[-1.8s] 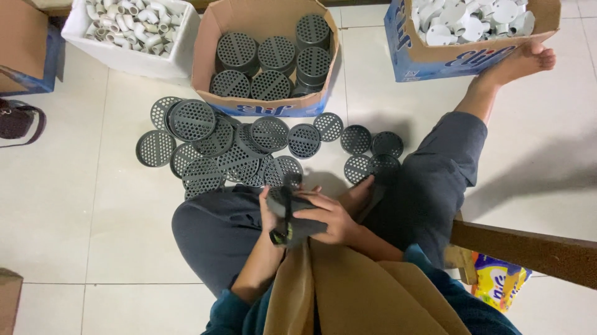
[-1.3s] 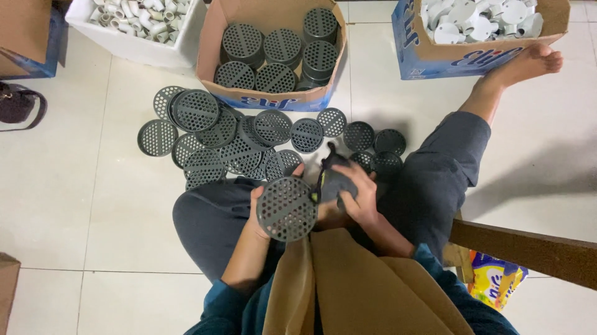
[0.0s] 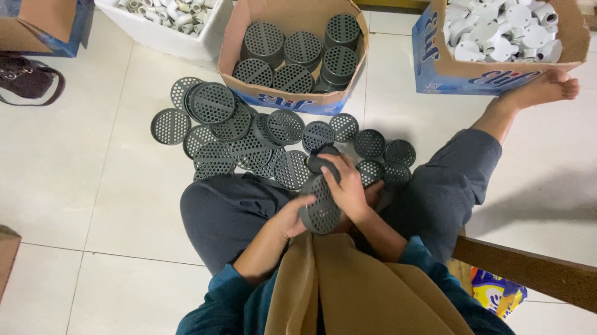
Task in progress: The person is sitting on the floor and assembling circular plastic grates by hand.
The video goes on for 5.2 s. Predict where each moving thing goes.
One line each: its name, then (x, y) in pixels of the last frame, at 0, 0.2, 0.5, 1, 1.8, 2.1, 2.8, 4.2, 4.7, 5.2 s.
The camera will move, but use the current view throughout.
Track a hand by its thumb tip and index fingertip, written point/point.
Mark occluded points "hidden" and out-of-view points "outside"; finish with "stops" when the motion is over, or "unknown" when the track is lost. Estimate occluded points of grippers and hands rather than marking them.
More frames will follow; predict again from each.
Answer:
dark gray cloth: (325, 162) (317, 177) (321, 173) (334, 218) (307, 187) (309, 176) (312, 213) (348, 163) stops
round gray perforated plastic grate: (320, 204) (316, 209) (310, 206) (325, 181) (297, 176) (303, 194) (295, 178) (301, 34) (306, 37) (305, 38)
left hand: (317, 197)/(329, 190) (316, 224)/(325, 205) (307, 208)/(314, 186) (317, 173)/(310, 153) (290, 162)/(297, 167) (288, 165)/(314, 183) (287, 166)/(294, 169) (310, 55)/(300, 6) (318, 55)/(303, 16) (312, 57)/(302, 18)
right hand: (325, 166)/(319, 155) (314, 181)/(308, 173) (315, 169)/(314, 164) (341, 175)/(325, 167) (317, 195)/(301, 186) (319, 181)/(306, 184) (307, 205)/(296, 194) (350, 159)/(352, 150) (345, 159)/(346, 151) (344, 160)/(345, 152)

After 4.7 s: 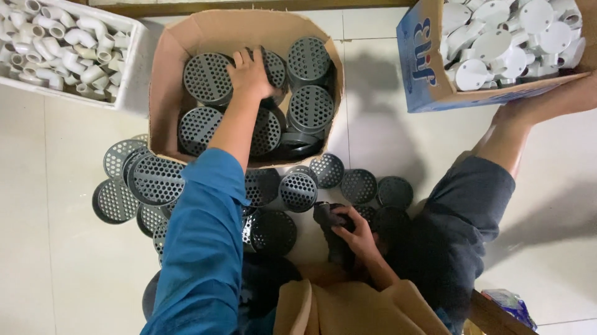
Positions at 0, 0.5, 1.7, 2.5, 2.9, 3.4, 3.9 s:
dark gray cloth: (334, 226) (333, 226) (320, 253) (323, 249) (325, 262) (324, 268) (321, 269)
round gray perforated plastic grate: (273, 233) (273, 233) (273, 232) (276, 217) (290, 249) (320, 292) (320, 292)
left hand: (283, 93)/(256, 44) (277, 95)/(254, 47) (297, 262)/(284, 223) (291, 240)/(289, 235) (288, 265)/(283, 263) (311, 311)/(313, 308) (312, 316)/(312, 315)
right hand: (334, 227)/(333, 215) (332, 226)/(332, 214) (327, 263)/(313, 254) (324, 249)/(309, 237) (322, 267)/(323, 244) (328, 268)/(333, 256) (330, 274)/(328, 260)

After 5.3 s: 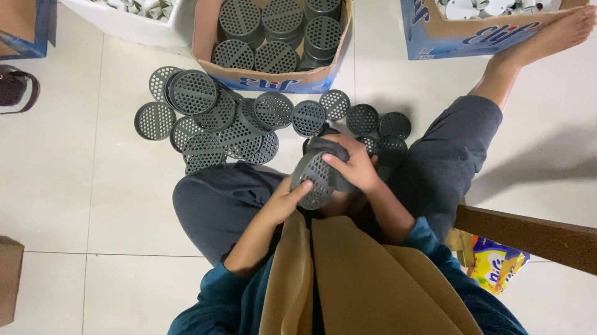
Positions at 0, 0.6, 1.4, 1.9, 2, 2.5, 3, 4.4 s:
dark gray cloth: (331, 154) (322, 162) (329, 164) (322, 187) (333, 165) (320, 154) (299, 157) (324, 190)
round gray perforated plastic grate: (314, 179) (310, 170) (317, 171) (277, 145) (283, 150) (308, 166) (300, 176) (302, 180)
left hand: (314, 183)/(322, 175) (317, 192)/(320, 183) (323, 186)/(324, 172) (291, 159)/(277, 147) (286, 159)/(281, 152) (300, 172)/(317, 160) (292, 175)/(305, 160) (296, 180)/(297, 144)
right hand: (320, 157)/(320, 139) (320, 142)/(320, 141) (335, 141)/(354, 144) (318, 165)/(320, 168) (332, 153)/(342, 144) (320, 156)/(318, 128) (300, 177)/(292, 152) (308, 169)/(309, 162)

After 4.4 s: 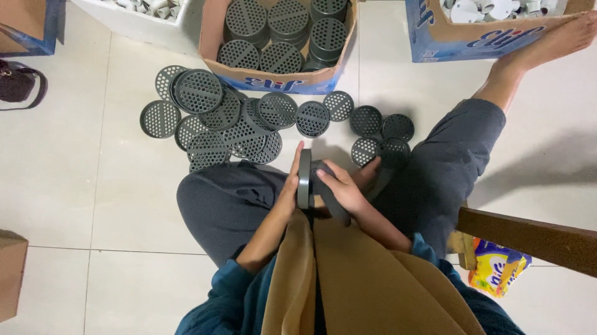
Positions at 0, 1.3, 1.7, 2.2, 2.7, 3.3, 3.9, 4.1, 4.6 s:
dark gray cloth: (326, 189) (305, 163) (323, 205) (314, 178) (317, 182) (323, 194) (335, 149) stops
round gray perforated plastic grate: (305, 179) (305, 195) (295, 174) (299, 173) (302, 177) (299, 166) (253, 12) (248, 10) (248, 10)
left hand: (299, 179)/(301, 143) (284, 157)/(323, 178) (288, 155)/(294, 145) (283, 142)/(310, 147) (298, 163)/(305, 146) (291, 156)/(295, 131) (269, 34)/outside (261, 29)/outside (256, 28)/outside
right hand: (311, 168)/(312, 161) (307, 185)/(296, 180) (312, 200)/(302, 183) (315, 183)/(307, 170) (315, 181)/(309, 167) (311, 194)/(299, 177) (334, 149)/(330, 134) stops

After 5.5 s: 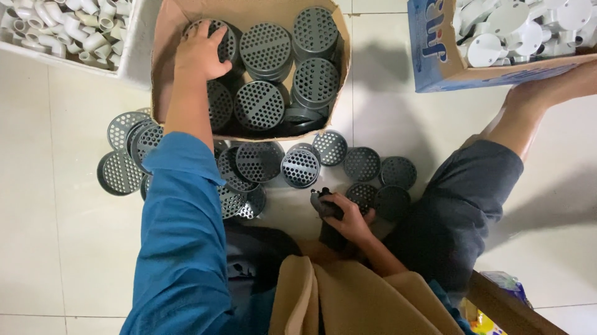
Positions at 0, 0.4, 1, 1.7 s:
dark gray cloth: (329, 212) (328, 213) (322, 227) (310, 261)
round gray perforated plastic grate: (211, 45) (209, 47) (195, 80) hidden
round gray perforated plastic grate: (229, 198) (229, 198) (219, 197) (219, 190)
left hand: (228, 62)/(224, 25) (215, 68)/(208, 34) (237, 187)/(207, 174) (212, 212)/(187, 201)
right hand: (323, 215)/(321, 200) (328, 210)/(329, 197) (323, 233)/(319, 226) (319, 251)/(305, 250)

